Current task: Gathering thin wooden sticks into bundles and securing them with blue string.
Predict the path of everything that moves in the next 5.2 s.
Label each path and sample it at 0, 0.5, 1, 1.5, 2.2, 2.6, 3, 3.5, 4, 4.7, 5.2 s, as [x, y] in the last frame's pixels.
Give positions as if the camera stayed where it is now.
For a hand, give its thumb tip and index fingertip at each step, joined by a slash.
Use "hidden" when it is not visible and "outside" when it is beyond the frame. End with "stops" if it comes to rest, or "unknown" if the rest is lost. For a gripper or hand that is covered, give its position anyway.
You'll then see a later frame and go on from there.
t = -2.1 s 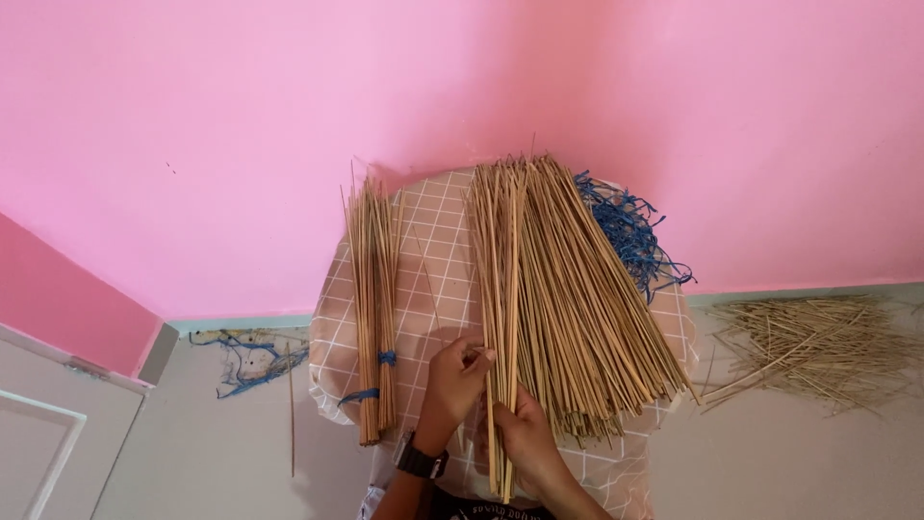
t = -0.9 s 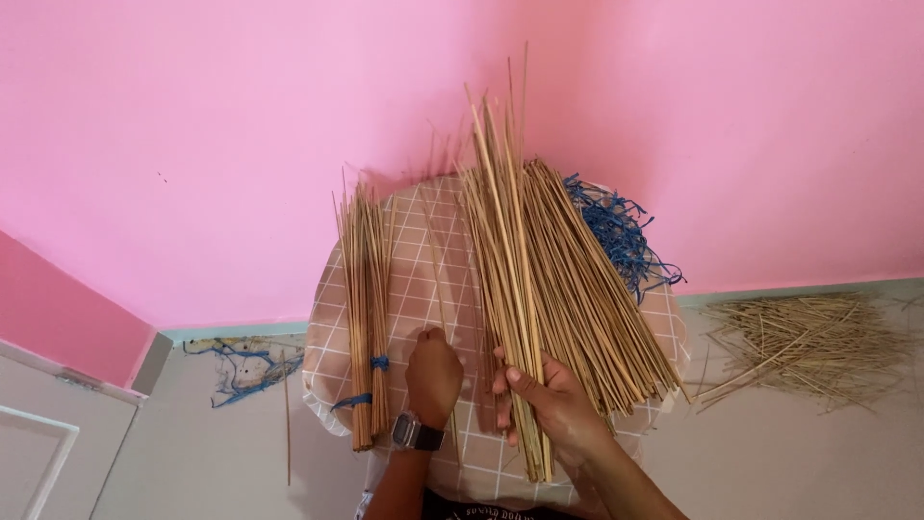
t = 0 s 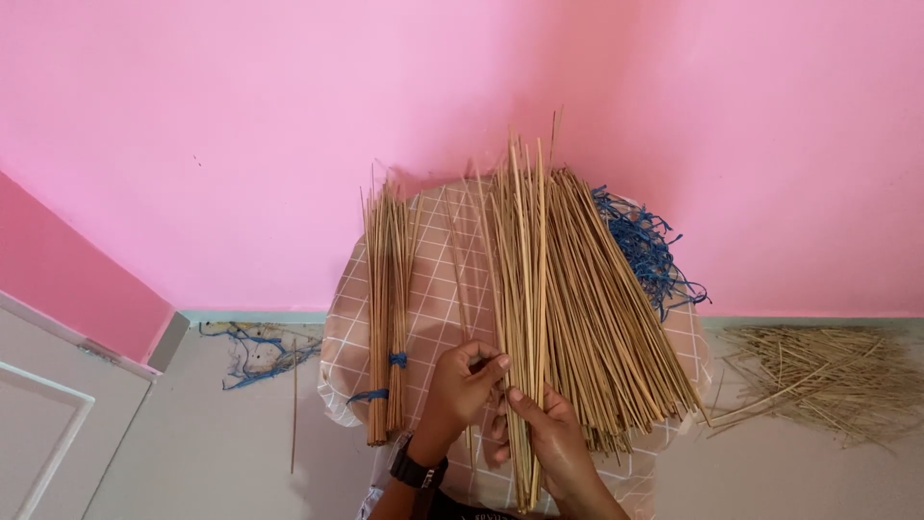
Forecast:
handful of thin wooden sticks: [525, 325] [526, 318] [560, 306] [544, 320] [546, 329] [523, 326] [538, 336] [536, 335] [517, 340] [531, 334] [531, 336]
single thin wooden stick: [500, 325] [447, 323] [433, 323] hidden hidden hidden hidden hidden hidden hidden hidden
left hand: [508, 363]/[505, 371] [451, 337]/[448, 335] [441, 338]/[436, 344] [457, 350]/[448, 313] [457, 336]/[454, 324] [507, 350]/[506, 328] [452, 333]/[448, 320] [460, 337]/[449, 327] [506, 357]/[508, 350] [459, 337]/[455, 332] [469, 344]/[440, 340]
right hand: [513, 391]/[504, 395] [510, 391]/[499, 389] [537, 382]/[523, 372] [526, 393]/[512, 383] [531, 397]/[514, 389] [514, 406]/[505, 408] [526, 403]/[509, 395] [528, 402]/[511, 387] [511, 409]/[496, 400] [520, 406]/[508, 391] [531, 401]/[513, 397]

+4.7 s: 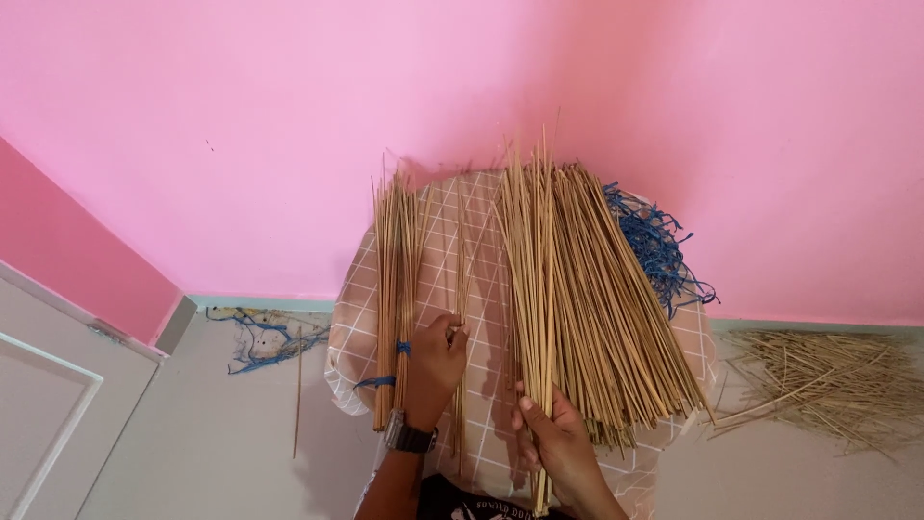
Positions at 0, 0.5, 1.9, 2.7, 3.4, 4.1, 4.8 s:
left hand: [466, 330]/[462, 325] [475, 338]/[446, 333] [474, 444]/[469, 384] [477, 339]/[482, 350] [470, 339]/[443, 323] [523, 392]/[518, 409] [465, 334]/[460, 339]
right hand: [525, 400]/[513, 386] [536, 396]/[518, 391] [534, 402]/[525, 380] [521, 410]/[512, 398] [528, 409]/[518, 394] [521, 415]/[509, 406] [524, 415]/[513, 403]

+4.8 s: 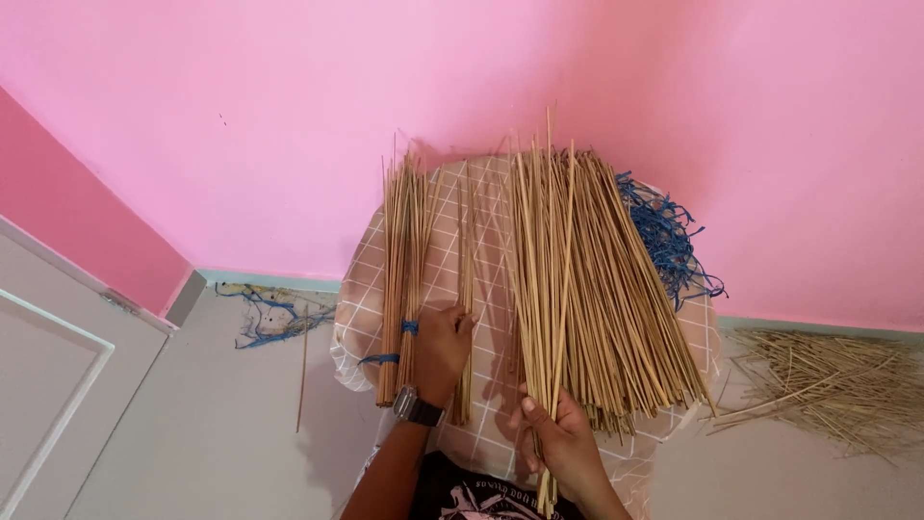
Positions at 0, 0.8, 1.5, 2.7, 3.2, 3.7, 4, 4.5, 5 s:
left hand: [473, 319]/[467, 324] [493, 331]/[489, 312] [509, 345]/[511, 367] [468, 325]/[456, 315] [541, 350]/[524, 360] [524, 334]/[524, 322] [512, 327]/[516, 313] [452, 282]/[451, 270] [474, 300]/[448, 301]

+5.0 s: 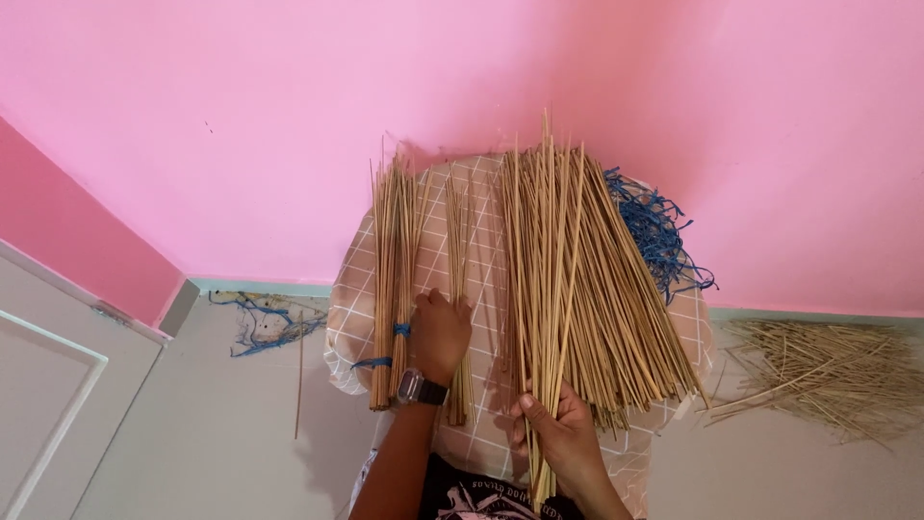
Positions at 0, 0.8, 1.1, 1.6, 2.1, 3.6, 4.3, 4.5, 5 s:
handful of thin wooden sticks: [547, 325] [555, 320] [545, 324] [559, 293] [544, 282] [522, 317] [541, 309] [536, 313] [526, 315]
left hand: [466, 300]/[441, 302] [441, 475]/[460, 374] [462, 442]/[467, 366] [484, 394]/[489, 366] [454, 316]/[462, 307] [507, 351]/[515, 354] [427, 319]/[432, 326] [449, 316]/[440, 320] [461, 297]/[444, 319]
right hand: [525, 399]/[523, 393] [532, 398]/[529, 386] [525, 401]/[522, 394] [535, 369]/[528, 359] [527, 370]/[515, 362] [521, 386]/[504, 399] [535, 385]/[519, 382] [532, 389]/[515, 387] [522, 397]/[505, 396]

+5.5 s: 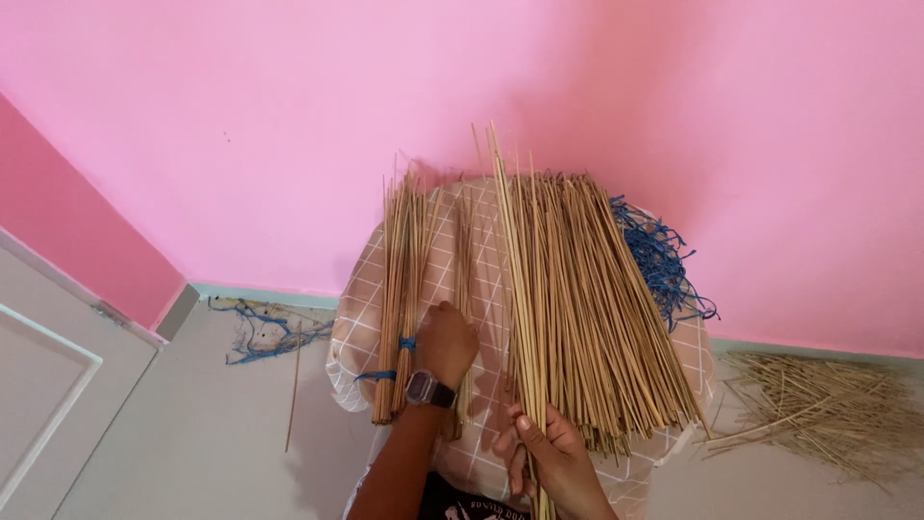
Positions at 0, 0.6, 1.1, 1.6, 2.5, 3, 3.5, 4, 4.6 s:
handful of thin wooden sticks: [527, 339] [529, 339] [561, 338] [551, 337] [533, 333] [522, 306] [540, 331] [547, 338] [542, 339]
single thin wooden stick: hidden [482, 307] [451, 303] hidden hidden hidden hidden hidden hidden
left hand: [471, 327]/[450, 318] [495, 356]/[520, 357] [458, 334]/[461, 320] [467, 325]/[456, 318] [484, 334]/[475, 321] [515, 343]/[522, 334] [457, 309]/[457, 317] [473, 312]/[446, 320] [474, 326]/[456, 302]
right hand: [525, 416]/[508, 415] [526, 412]/[509, 407] [547, 401]/[534, 403] [542, 405]/[528, 403] [529, 405]/[515, 401] [525, 389]/[514, 385] [537, 399]/[524, 388] [545, 408]/[530, 400] [540, 411]/[525, 399]

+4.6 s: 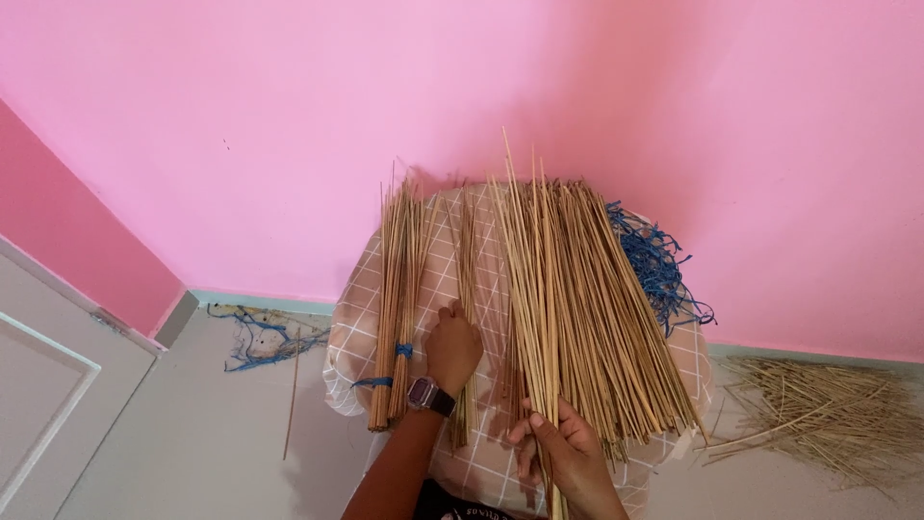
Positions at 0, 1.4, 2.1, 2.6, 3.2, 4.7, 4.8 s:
pair of thin wooden sticks: hidden hidden hidden hidden [500, 309] [399, 276] [422, 275]
left hand: [472, 330]/[454, 305] [460, 311]/[458, 308] [471, 329]/[457, 317] [536, 340]/[522, 361] [507, 330]/[512, 328] [401, 296]/[400, 274] [425, 291]/[422, 267]
right hand: [537, 415]/[522, 403] [548, 412]/[531, 408] [544, 415]/[528, 412] [529, 420]/[513, 416] [532, 425]/[517, 426] [534, 422]/[524, 411] [532, 423]/[521, 412]

